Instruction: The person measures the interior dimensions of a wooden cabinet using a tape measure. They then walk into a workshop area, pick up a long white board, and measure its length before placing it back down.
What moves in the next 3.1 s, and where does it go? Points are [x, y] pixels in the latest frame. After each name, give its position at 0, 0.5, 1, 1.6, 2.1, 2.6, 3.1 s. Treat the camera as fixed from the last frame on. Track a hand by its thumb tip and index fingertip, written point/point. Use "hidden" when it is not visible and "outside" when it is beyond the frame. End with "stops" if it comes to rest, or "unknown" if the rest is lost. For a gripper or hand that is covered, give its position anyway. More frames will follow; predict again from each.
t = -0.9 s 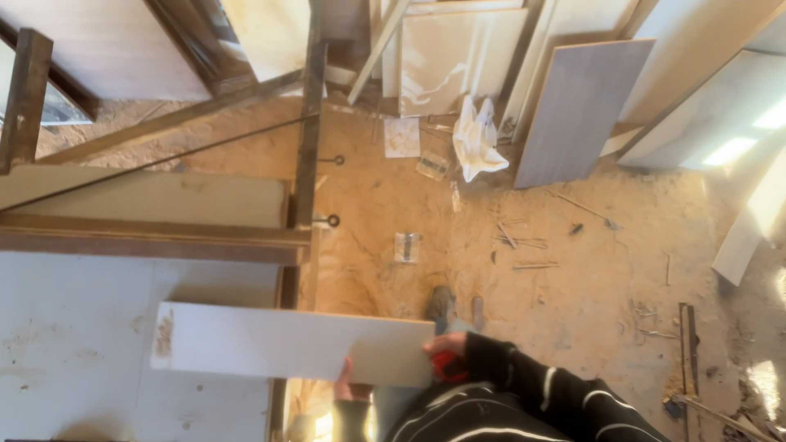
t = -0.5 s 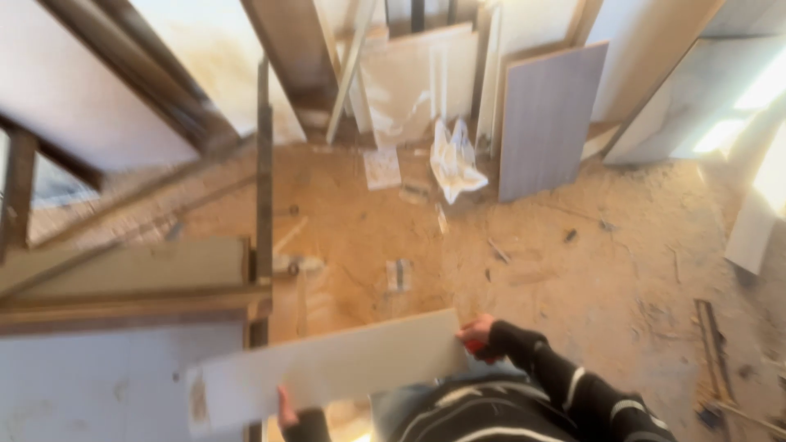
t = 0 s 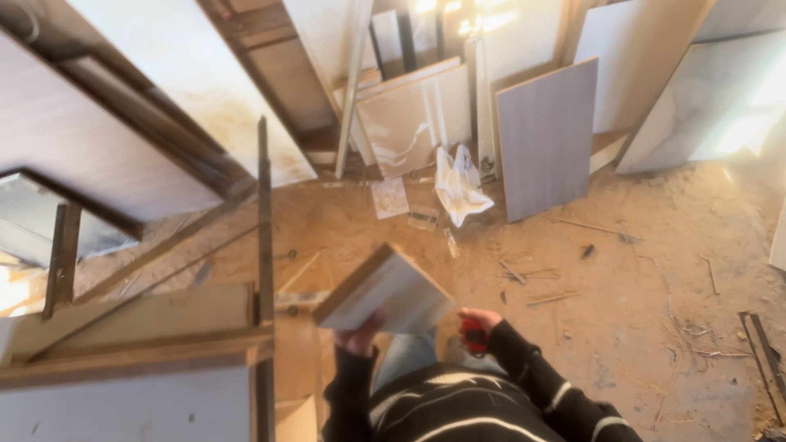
long white board: [386, 296] [435, 208] [408, 145] [413, 1] outside [431, 8] [444, 55]
red tape measure: [473, 335] [492, 289] [485, 232] [489, 179] [477, 143] [480, 155] [482, 158]
left hand: [377, 321]/[370, 309] [430, 218]/[431, 212] [403, 148]/[406, 142] [401, 8]/outside outside [423, 11]/[419, 3] [430, 61]/[427, 56]
right hand: [465, 312]/[464, 321] [494, 267]/[485, 275] [489, 208]/[481, 216] [493, 158]/[485, 169] [482, 129]/[477, 140] [488, 143]/[480, 153] [490, 144]/[482, 155]

